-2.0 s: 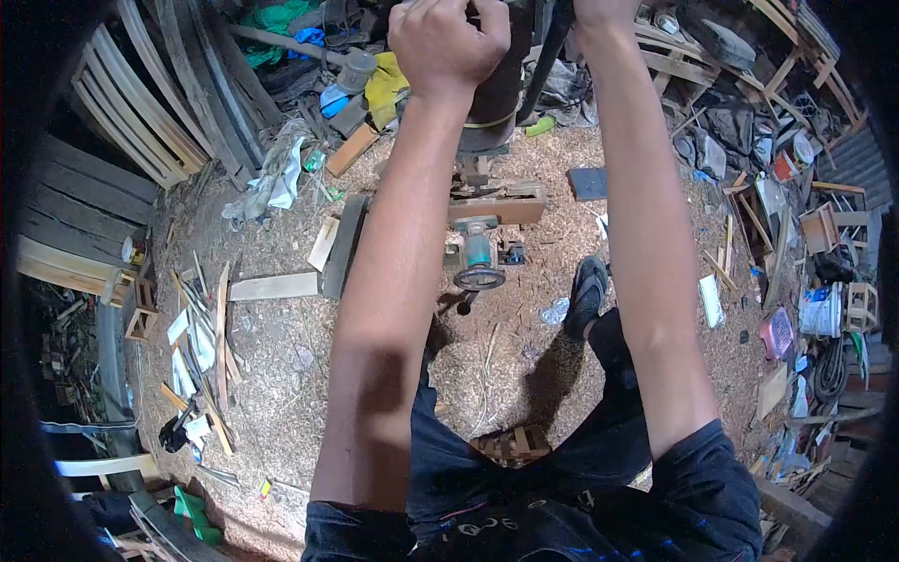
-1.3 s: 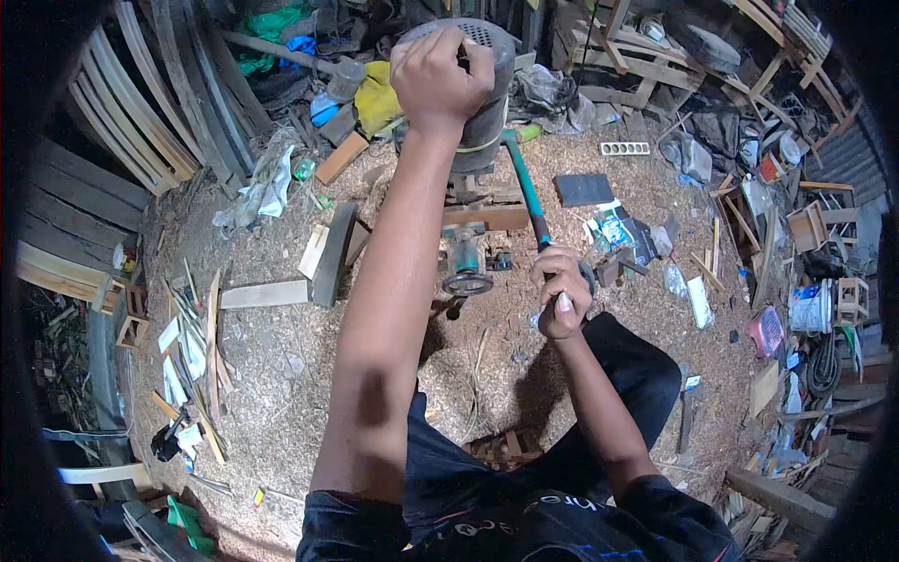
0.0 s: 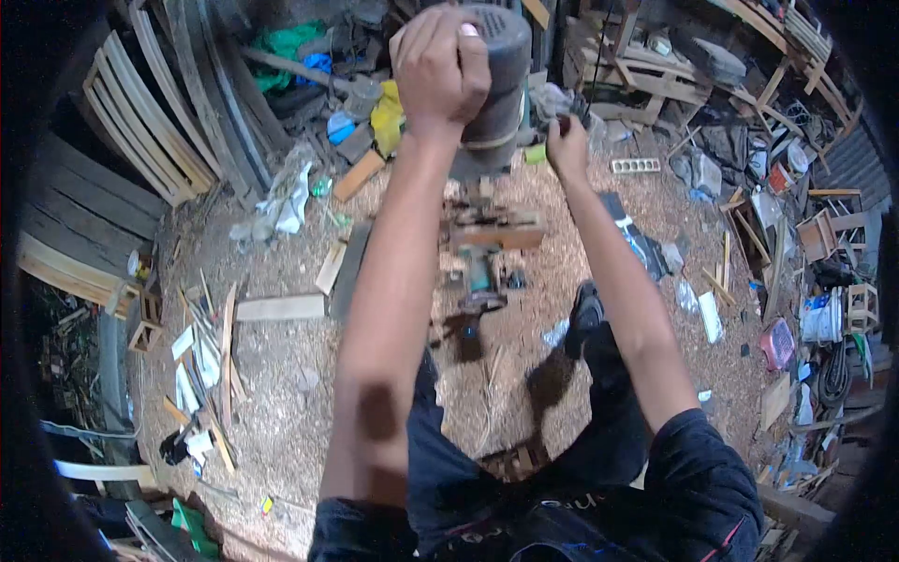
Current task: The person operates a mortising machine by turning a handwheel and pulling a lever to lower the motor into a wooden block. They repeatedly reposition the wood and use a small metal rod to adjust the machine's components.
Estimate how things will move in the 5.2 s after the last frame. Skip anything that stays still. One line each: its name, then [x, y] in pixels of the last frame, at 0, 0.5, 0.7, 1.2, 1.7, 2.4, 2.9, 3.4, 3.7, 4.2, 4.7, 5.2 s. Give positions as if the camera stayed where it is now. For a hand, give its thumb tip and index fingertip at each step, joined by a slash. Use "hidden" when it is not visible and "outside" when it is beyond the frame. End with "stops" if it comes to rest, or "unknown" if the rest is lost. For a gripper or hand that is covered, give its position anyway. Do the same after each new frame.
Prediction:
grey mortiser motor head: [492, 91] [475, 157] stops
left hand: [480, 29]/[480, 18] [476, 330]/[451, 298] [471, 336]/[453, 301] [466, 337]/[466, 329] [476, 331]/[465, 331] [484, 335]/[476, 325] [485, 333]/[475, 317] [485, 334]/[475, 321] [482, 332]/[473, 324] [475, 329]/[463, 323] stops
right hand: [551, 119]/[560, 110] [504, 333]/[505, 297] [512, 339]/[508, 297] [511, 330]/[504, 294] [507, 323]/[504, 289] [508, 315]/[500, 298] [513, 285]/[521, 283] [525, 276]/[522, 287] [517, 291]/[522, 290] [512, 288]/[517, 287] [516, 283]/[511, 293] [528, 278]/[530, 289]

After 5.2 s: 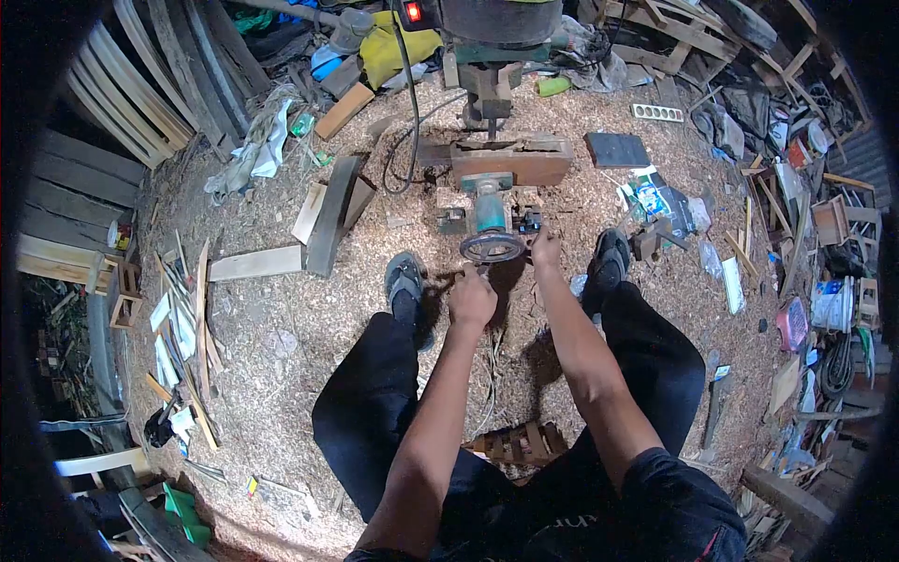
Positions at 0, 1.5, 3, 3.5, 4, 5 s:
round metal handwheel: [493, 247] [511, 247] [536, 240] stops
metal crank rod with black knob: [482, 271] [535, 272] [542, 263] stops
left hand: [483, 281]/[467, 270] [485, 252]/[481, 241] [511, 206]/[512, 220] stops
right hand: [544, 221]/[544, 236] [543, 272]/[549, 274] [565, 224]/[552, 230] [570, 222]/[559, 229] [567, 230]/[562, 232] [594, 222]/[566, 220]

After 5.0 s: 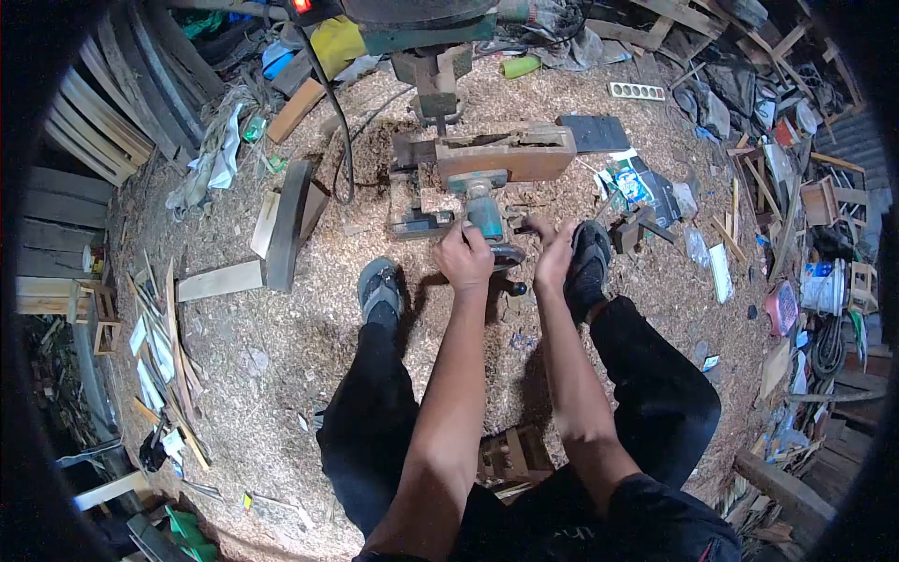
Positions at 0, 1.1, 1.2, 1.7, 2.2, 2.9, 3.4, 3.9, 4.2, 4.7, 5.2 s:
right hand: [568, 224]/[536, 221] [581, 231]/[561, 231] [565, 228]/[552, 234] [588, 231]/[553, 235] [584, 233]/[562, 233] [589, 224]/[564, 222] [576, 221]/[551, 223] [575, 224]/[549, 221] [540, 226]/[524, 229] [516, 233]/[536, 222] [519, 231]/[531, 234]

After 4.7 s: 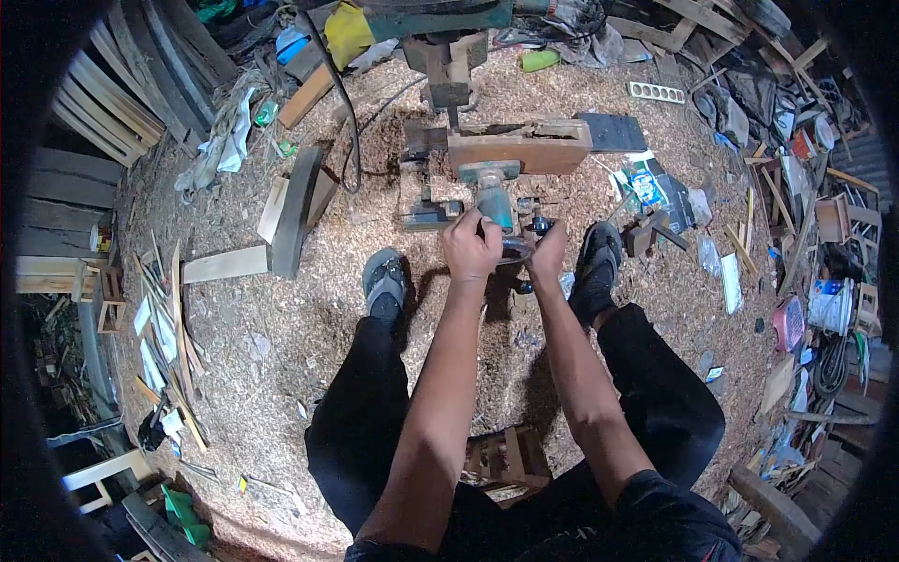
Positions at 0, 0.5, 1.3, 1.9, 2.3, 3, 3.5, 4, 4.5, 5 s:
grey mortiser motor head: [438, 11] [438, 11] [438, 11] [438, 11] outside outside outside outside outside outside
left hand: [486, 220]/[484, 221] [486, 217]/[485, 218] [471, 233]/[470, 233] [241, 52]/[244, 27] unknown
right hand: [527, 231]/[548, 220] [530, 228]/[542, 232] [553, 221]/[560, 221] [598, 31]/[568, 23] unknown

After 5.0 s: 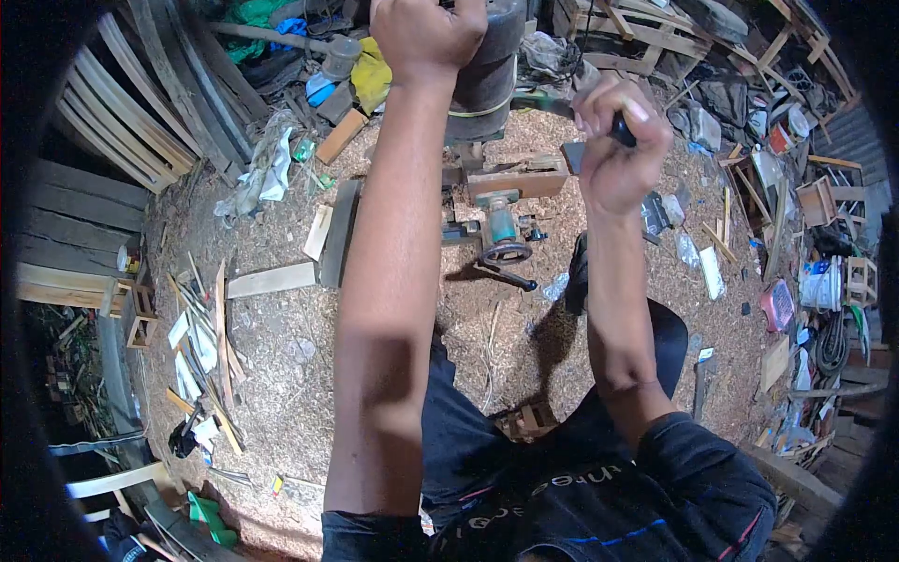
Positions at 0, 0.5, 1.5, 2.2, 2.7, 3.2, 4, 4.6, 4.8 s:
green feed lever with black grip: [573, 108] [559, 144] hidden [563, 140] [557, 166] [570, 94] [532, 34] stops
grey mortiser motor head: [485, 63] [481, 83] hidden [484, 64] [482, 85] [471, 55] [462, 49] stops
right hand: [635, 106]/[597, 122] [616, 197]/[593, 199] unknown

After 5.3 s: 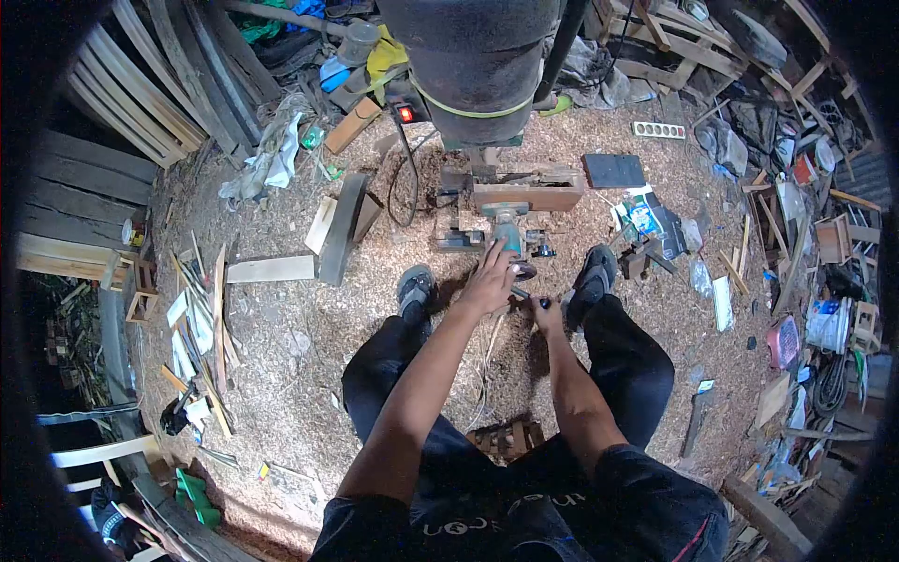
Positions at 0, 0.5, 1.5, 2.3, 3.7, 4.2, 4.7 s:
green feed lever with black grip: [567, 31] [567, 31] [585, 206] [570, 210] outside [558, 38] [558, 38]
grey mortiser motor head: [471, 63] [471, 63] [504, 69] [505, 110] [493, 19] [463, 28] [463, 28]
left hand: [512, 269]/[512, 252] [453, 194]/[441, 171] outside outside/[472, 5] outside [483, 249]/[476, 226] [515, 288]/[513, 254]
right hand: [532, 294]/[540, 300] [586, 180]/[589, 170] [664, 279]/[606, 308] [564, 276]/[573, 269] [570, 2]/outside [541, 283]/[552, 279] [533, 297]/[543, 298]

